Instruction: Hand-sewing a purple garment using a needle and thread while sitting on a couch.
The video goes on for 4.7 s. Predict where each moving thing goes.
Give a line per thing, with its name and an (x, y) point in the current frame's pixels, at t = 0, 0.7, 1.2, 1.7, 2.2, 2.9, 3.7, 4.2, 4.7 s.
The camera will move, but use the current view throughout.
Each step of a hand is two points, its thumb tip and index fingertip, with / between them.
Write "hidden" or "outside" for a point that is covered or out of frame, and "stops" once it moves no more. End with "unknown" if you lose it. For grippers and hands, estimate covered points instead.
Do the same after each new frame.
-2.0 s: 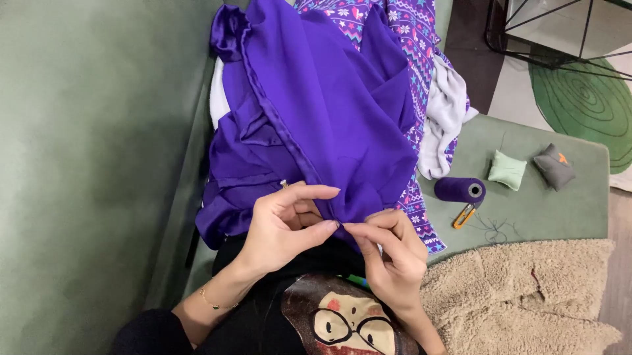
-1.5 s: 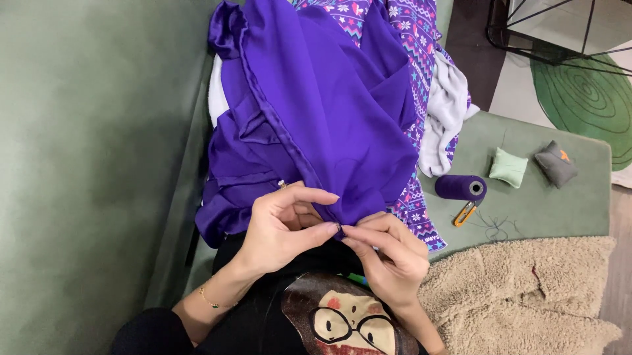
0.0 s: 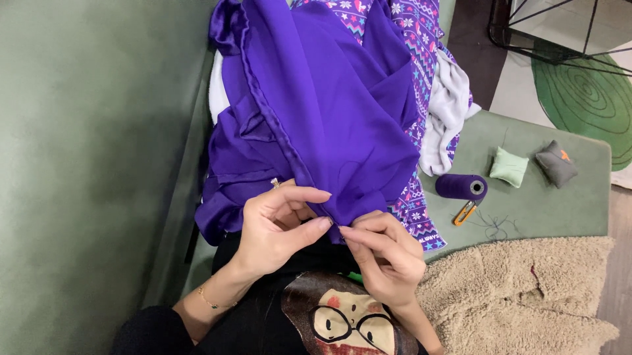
sewing needle with thread: (337, 226) (338, 231) (345, 234) (338, 230) (337, 231) (335, 224) (336, 236) (338, 240) (337, 222)
left hand: (329, 222)/(325, 197) (332, 230)/(329, 201) (336, 235)/(333, 196) (329, 224)/(327, 203) (331, 229)/(329, 204) (326, 220)/(326, 200) (331, 234)/(332, 201) (332, 240)/(334, 202) (327, 219)/(325, 197)

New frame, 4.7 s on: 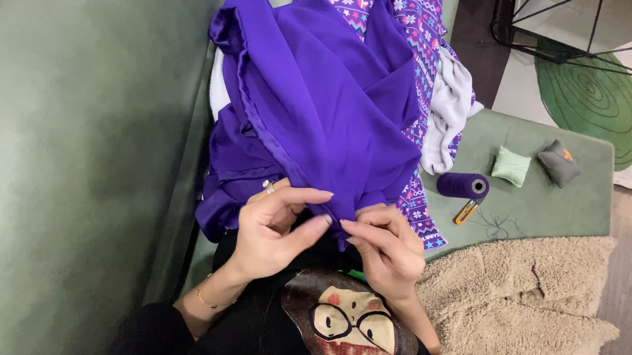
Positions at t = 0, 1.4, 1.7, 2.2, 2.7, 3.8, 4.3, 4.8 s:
purple garment: (314, 120) (312, 121) (313, 121) (313, 122) (311, 123) (305, 129) stops
sewing needle with thread: (339, 221) (336, 231) (338, 233) (338, 236) (345, 214) hidden hidden hidden
left hand: (328, 218)/(326, 195) (328, 229)/(326, 197) (330, 232)/(328, 200) (330, 238)/(330, 195) (340, 220)/(343, 193) (309, 204)/(307, 208) (300, 201)/(299, 205) (316, 192)/(329, 181)
right hand: (353, 231)/(348, 221) (353, 233)/(346, 231) (350, 234)/(347, 233) (349, 233)/(346, 238) (347, 205)/(354, 206) unknown

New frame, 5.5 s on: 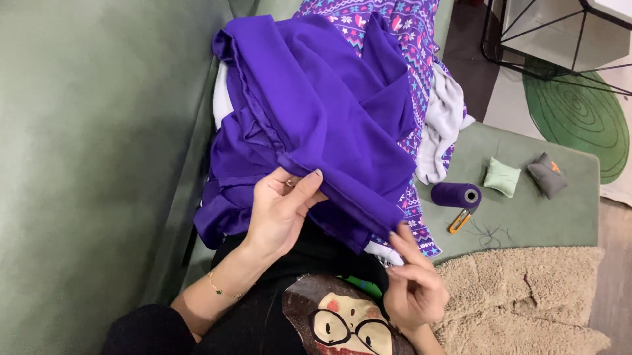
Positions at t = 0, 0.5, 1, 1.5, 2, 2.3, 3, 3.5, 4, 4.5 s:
sewing needle with thread: (386, 266) (334, 201) (326, 201) (327, 209) (327, 217) (327, 220) (325, 217) (325, 224) (323, 227) (326, 233)
left hand: (318, 178)/(319, 167) (311, 193)/(277, 178) (318, 205)/(314, 179) (322, 212)/(319, 182) (322, 217)/(320, 186) (323, 222)/(322, 189) (317, 215)/(311, 186) (317, 221)/(315, 189) (318, 225)/(316, 196) (321, 232)/(319, 200)
right hand: (392, 266)/(392, 267) (342, 208)/(341, 200) (341, 211)/(334, 202) (342, 215)/(335, 209) (337, 224)/(333, 219) (340, 222)/(334, 220) (337, 229)/(334, 219) (343, 226)/(335, 222) (336, 234)/(330, 227) (333, 237)/(332, 233)

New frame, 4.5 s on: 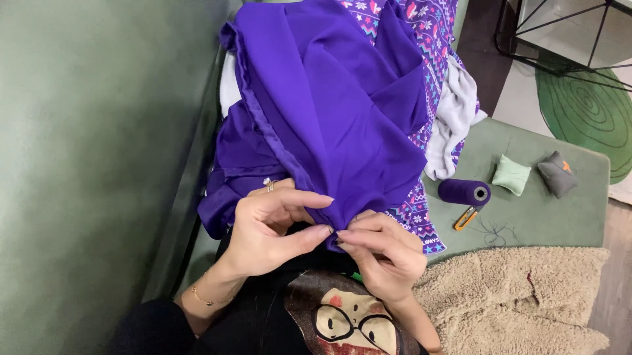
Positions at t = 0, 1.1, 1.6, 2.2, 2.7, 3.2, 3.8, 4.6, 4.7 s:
sewing needle with thread: (336, 233) (334, 225) (335, 229) (334, 227) (333, 222) (333, 223) (334, 231) (352, 207) (355, 207)
left hand: (329, 231)/(329, 199) (324, 220)/(323, 196) (326, 227)/(324, 196) (330, 231)/(322, 190) (321, 216)/(319, 190) (324, 222)/(320, 195) (326, 231)/(322, 199) (351, 232)/(348, 195) (352, 222)/(353, 191)
right hand: (342, 237)/(342, 233) (346, 231)/(342, 227) (343, 234)/(342, 229) (345, 232)/(343, 227) (350, 229)/(342, 222) (347, 231)/(341, 224) (344, 233)/(340, 230) (355, 209)/(354, 209) (356, 203)/(362, 205)

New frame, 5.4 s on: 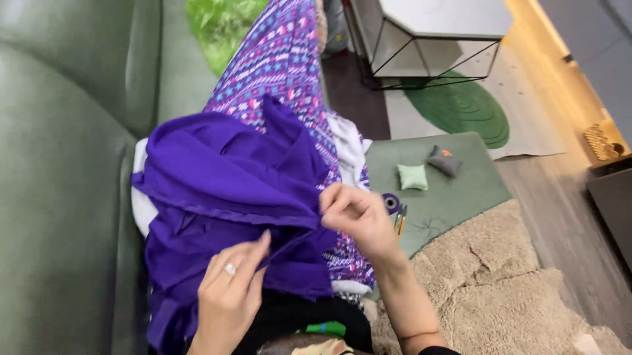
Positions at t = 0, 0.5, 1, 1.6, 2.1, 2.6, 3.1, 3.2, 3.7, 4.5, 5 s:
purple garment: (237, 207) (242, 208) (240, 208) (240, 211) (240, 211) (259, 207) (259, 203) (255, 202) (244, 206) (234, 200) (234, 199)
sewing needle with thread: (321, 217) (367, 179) (485, 86) (515, 83) hidden hidden hidden hidden (338, 288) (287, 255) (286, 258)
left hand: (263, 261)/(270, 242) (251, 308)/(242, 313) (217, 291)/(206, 288) (225, 257)/(204, 276) (288, 238)/(303, 247) (192, 147)/(203, 137) (179, 138)/(181, 156) (196, 162)/(188, 169) (296, 239)/(293, 218) (279, 259)/(276, 242) (280, 262)/(276, 246)
right hand: (324, 214)/(335, 218) (391, 145)/(390, 155) (490, 86)/(497, 86) (529, 82)/(529, 87) (316, 291)/(315, 296) (381, 257)/(379, 258) (345, 256)/(347, 260) (345, 260)/(347, 264) (345, 284)/(346, 288) (299, 260)/(291, 253) (295, 264)/(290, 256)

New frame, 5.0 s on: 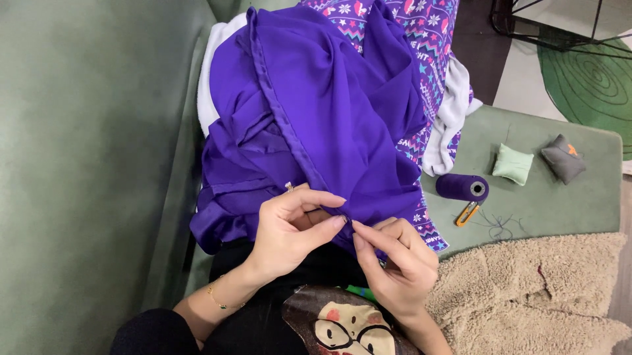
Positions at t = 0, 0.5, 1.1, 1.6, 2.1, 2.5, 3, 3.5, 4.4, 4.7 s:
purple garment: (311, 130) (309, 131) (307, 132) (307, 131) (306, 132) (304, 132) (302, 132) stops
sewing needle with thread: (351, 222) (346, 230) (343, 229) (345, 236) (343, 229) (338, 234) (335, 237) (334, 239) (331, 232) (329, 238)
left hand: (341, 222)/(342, 202) (341, 229)/(341, 196) (337, 229)/(335, 203) (339, 236)/(338, 202) (328, 221)/(325, 199) (329, 227)/(326, 199) (328, 234)/(327, 205) (329, 239)/(326, 208) (322, 227)/(318, 203) (324, 234)/(322, 204)
right hand: (358, 232)/(358, 223) (354, 237)/(355, 231) (352, 238)/(347, 231) (352, 237)/(353, 234) (351, 237)/(349, 230) (355, 236)/(347, 234) (346, 241)/(341, 238) (339, 244)/(339, 240) (343, 239)/(338, 234) (344, 240)/(336, 239)

